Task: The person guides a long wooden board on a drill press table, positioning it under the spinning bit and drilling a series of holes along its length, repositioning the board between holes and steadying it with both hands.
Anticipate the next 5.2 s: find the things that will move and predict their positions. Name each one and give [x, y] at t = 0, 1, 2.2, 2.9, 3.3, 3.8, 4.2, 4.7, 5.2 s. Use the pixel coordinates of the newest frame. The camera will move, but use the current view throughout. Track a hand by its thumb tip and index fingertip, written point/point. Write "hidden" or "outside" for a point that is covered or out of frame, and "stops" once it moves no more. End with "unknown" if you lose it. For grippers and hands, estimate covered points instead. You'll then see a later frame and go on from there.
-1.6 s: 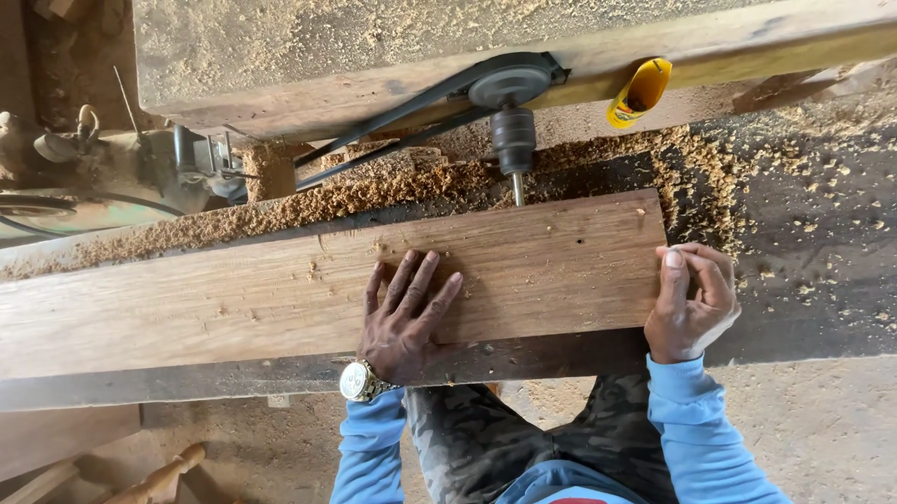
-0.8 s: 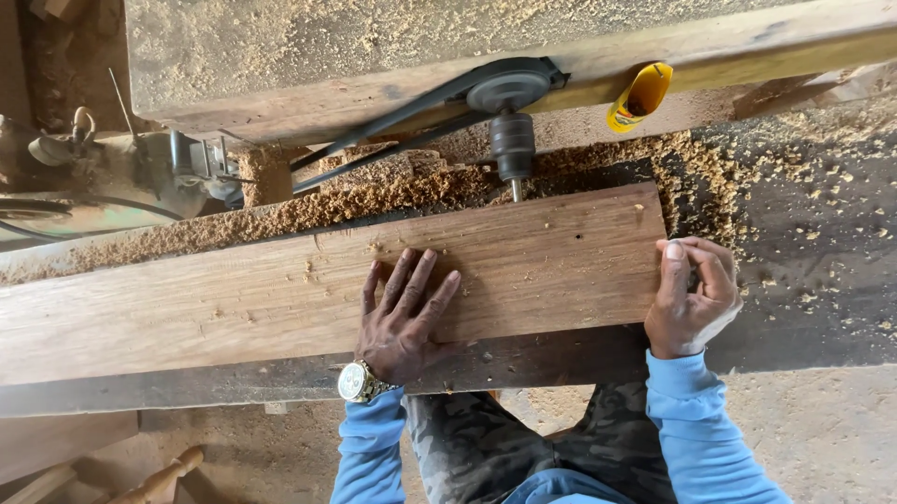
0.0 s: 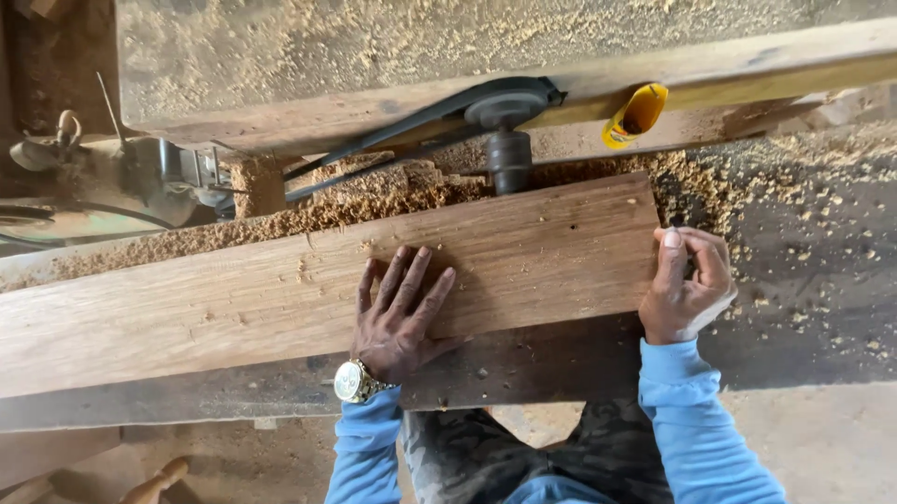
long wooden board: [327, 291] [326, 313] [350, 306] [341, 316] [343, 313] [343, 294] [350, 281] [354, 268] [356, 274]
left hand: [461, 343]/[451, 267] [472, 364]/[450, 282] [458, 397]/[451, 348] [448, 382]/[454, 350] [445, 386]/[452, 354] [449, 371]/[451, 333] [454, 342]/[458, 305] [461, 322]/[468, 270] [466, 372]/[460, 281]
right hand: [676, 229]/[666, 239] [597, 217]/[606, 197] [613, 300]/[615, 275] [622, 310]/[625, 297] [621, 297]/[621, 279] [624, 277]/[619, 247] [620, 247]/[620, 221] [612, 220]/[619, 191] [602, 228]/[602, 197]

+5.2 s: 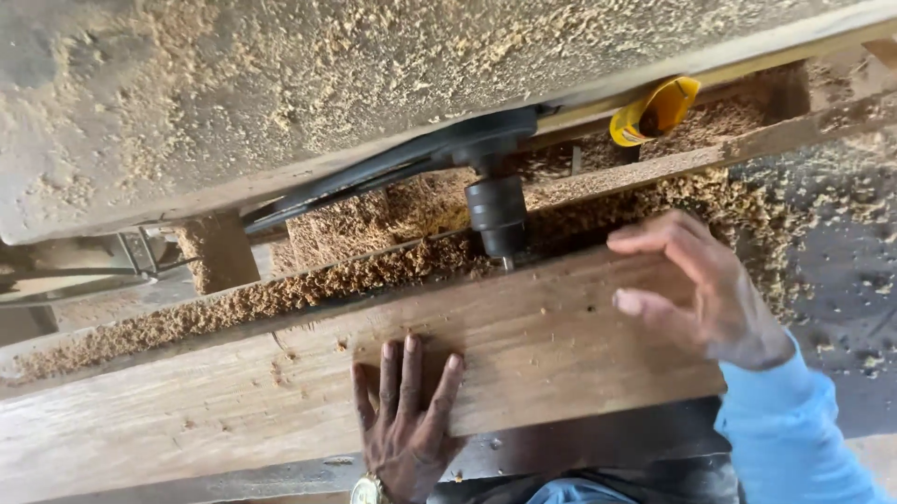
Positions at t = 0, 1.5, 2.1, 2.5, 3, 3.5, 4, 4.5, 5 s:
long wooden board: [321, 391] [317, 408] [323, 400] [321, 412] [317, 422] [312, 423] [330, 394] [327, 416] [324, 417]
left hand: [473, 440]/[451, 361] [447, 465]/[444, 443] [426, 451]/[430, 430] [443, 459]/[442, 428] [456, 456]/[447, 432] [456, 454]/[447, 429] [453, 423]/[451, 380] [468, 438]/[451, 373] [478, 429]/[452, 366]
right hand: [621, 298]/[620, 254] [616, 353]/[620, 335] [608, 370]/[614, 338] [630, 352]/[628, 334] [644, 356]/[642, 336] [650, 352]/[646, 335] [655, 302]/[655, 273] [720, 421]/[696, 347] [724, 403]/[681, 350]

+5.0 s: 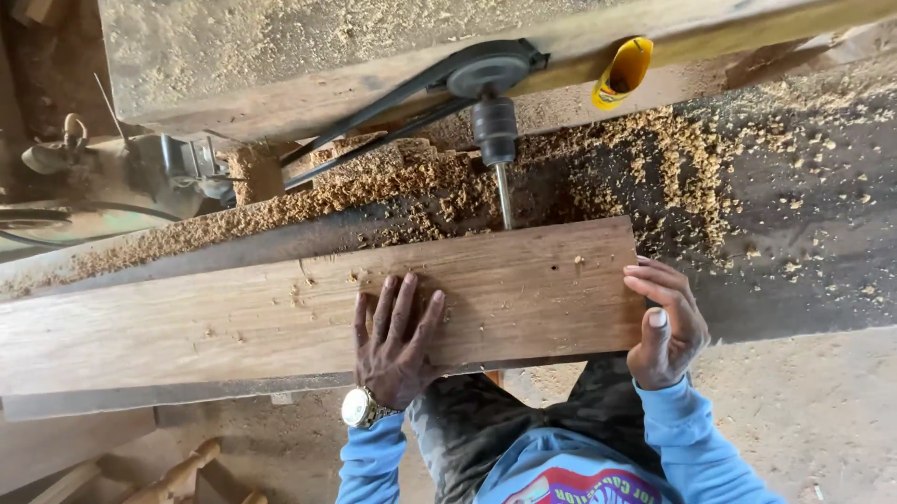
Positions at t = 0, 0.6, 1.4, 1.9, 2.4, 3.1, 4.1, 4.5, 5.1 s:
long wooden board: [325, 315] [319, 312] [312, 312] [312, 313] [312, 309] [311, 309] [305, 327] [306, 341] [308, 348]
left hand: [457, 367]/[439, 293] [453, 364]/[433, 287] [450, 357]/[430, 285] [428, 334]/[431, 283] [411, 321]/[432, 281] [440, 335]/[433, 283] [458, 360]/[429, 289] [462, 371]/[428, 299] [453, 386]/[432, 311]
right hand: [659, 306]/[632, 280] [658, 290]/[627, 272] [655, 277]/[627, 266] [657, 275]/[629, 268] [661, 270]/[632, 263] [665, 269]/[636, 261] [643, 254]/[643, 237] [588, 224]/[593, 196] [619, 286]/[632, 245]

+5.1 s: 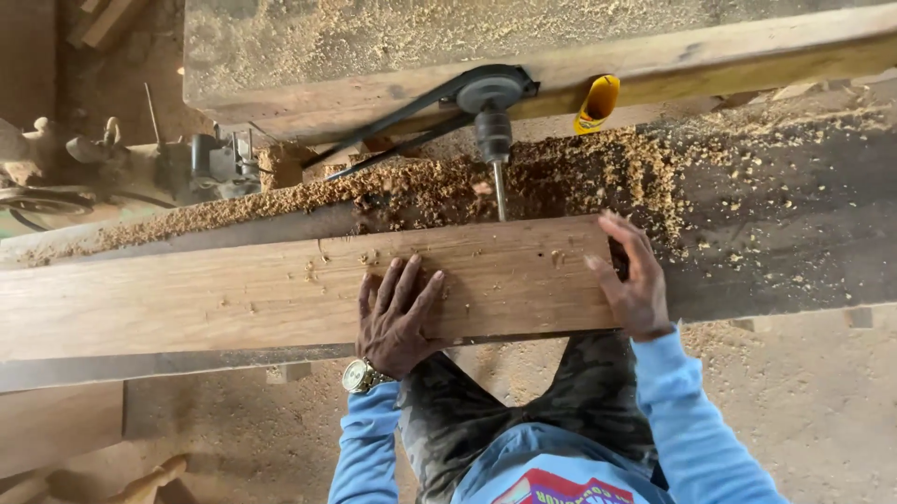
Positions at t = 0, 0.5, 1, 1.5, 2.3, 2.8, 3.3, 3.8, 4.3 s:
long wooden board: [334, 293] [331, 281] [342, 258] [335, 259] [353, 251] [359, 249] [352, 262] stops
left hand: [449, 346]/[438, 272] [456, 323]/[437, 256] [443, 296]/[442, 249] [436, 291]/[440, 246] [467, 315]/[445, 246] [457, 341]/[437, 279] [450, 352]/[432, 304] [454, 372]/[444, 312] [445, 346]/[450, 313]
right hand: [589, 256]/[599, 225] [629, 241]/[613, 237] [644, 230]/[615, 236] [636, 218]/[617, 226] [566, 198]/[576, 174] [563, 234]/[576, 205] [566, 266]/[575, 242] [567, 282]/[570, 260] [567, 288]/[568, 264]

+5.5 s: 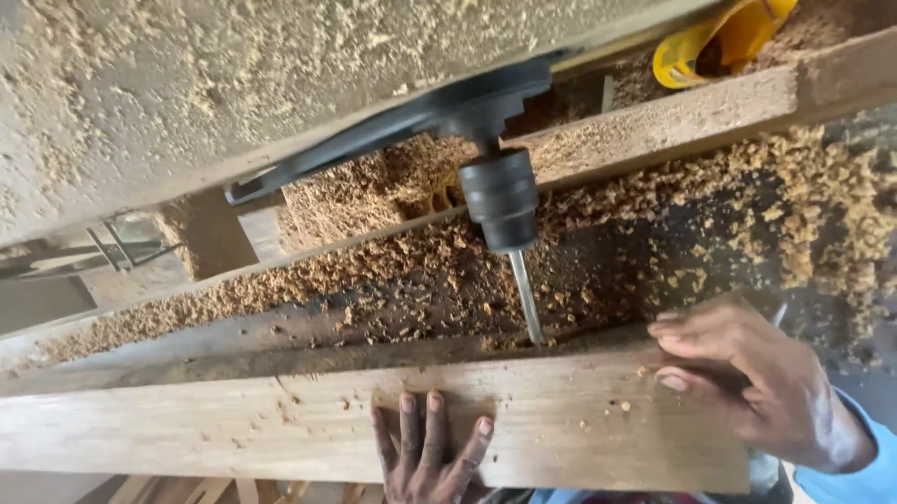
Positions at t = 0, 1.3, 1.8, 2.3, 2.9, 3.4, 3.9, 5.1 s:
long wooden board: [331, 426] [333, 457] [327, 467] [323, 459] [337, 443] [339, 422] [333, 425] [323, 430]
left hand: [492, 465]/[488, 419] [523, 467]/[490, 414] [530, 465]/[491, 411] [534, 455]/[487, 390] [521, 459]/[497, 400] [516, 463]/[498, 403] [511, 448]/[501, 396] [521, 452]/[496, 392]
right hand: [676, 388]/[676, 350] outside/[755, 422] outside/[775, 423] [742, 356]/[786, 288] [661, 376]/[693, 328] [659, 385]/[679, 338] [679, 380]/[694, 327] outside/[819, 410]

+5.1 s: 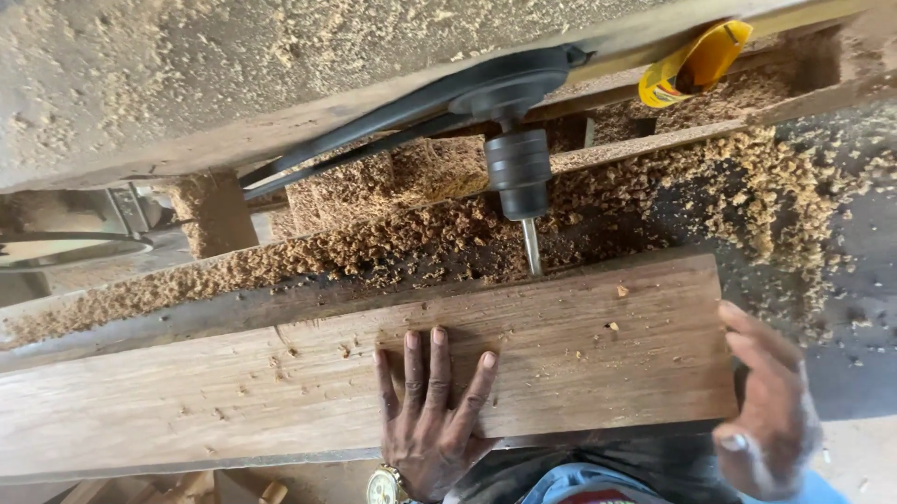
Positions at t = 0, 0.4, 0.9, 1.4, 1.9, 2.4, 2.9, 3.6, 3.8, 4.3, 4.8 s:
long wooden board: [334, 384] [336, 375] [335, 383] [347, 379] [355, 378] [347, 386] [348, 379] [351, 364] [350, 350] [347, 354] [338, 360]
left hand: [509, 432]/[493, 356] [520, 434]/[491, 345] [524, 420]/[488, 334] [520, 426]/[493, 342] [510, 432]/[501, 379] [494, 427]/[499, 391] [497, 424]/[503, 384] [532, 417]/[510, 347] [514, 381]/[505, 325] [535, 392]/[501, 310] [507, 374]/[499, 308]
right hand: [721, 415]/[748, 329] [764, 384]/[719, 334] [695, 283]/[720, 227] [636, 299]/[657, 248] [642, 352]/[650, 302] [637, 361]/[650, 318] [646, 357]/[659, 309] [653, 310]/[659, 257] [665, 295]/[691, 224] [711, 277]/[741, 203] [713, 237]/[732, 186]

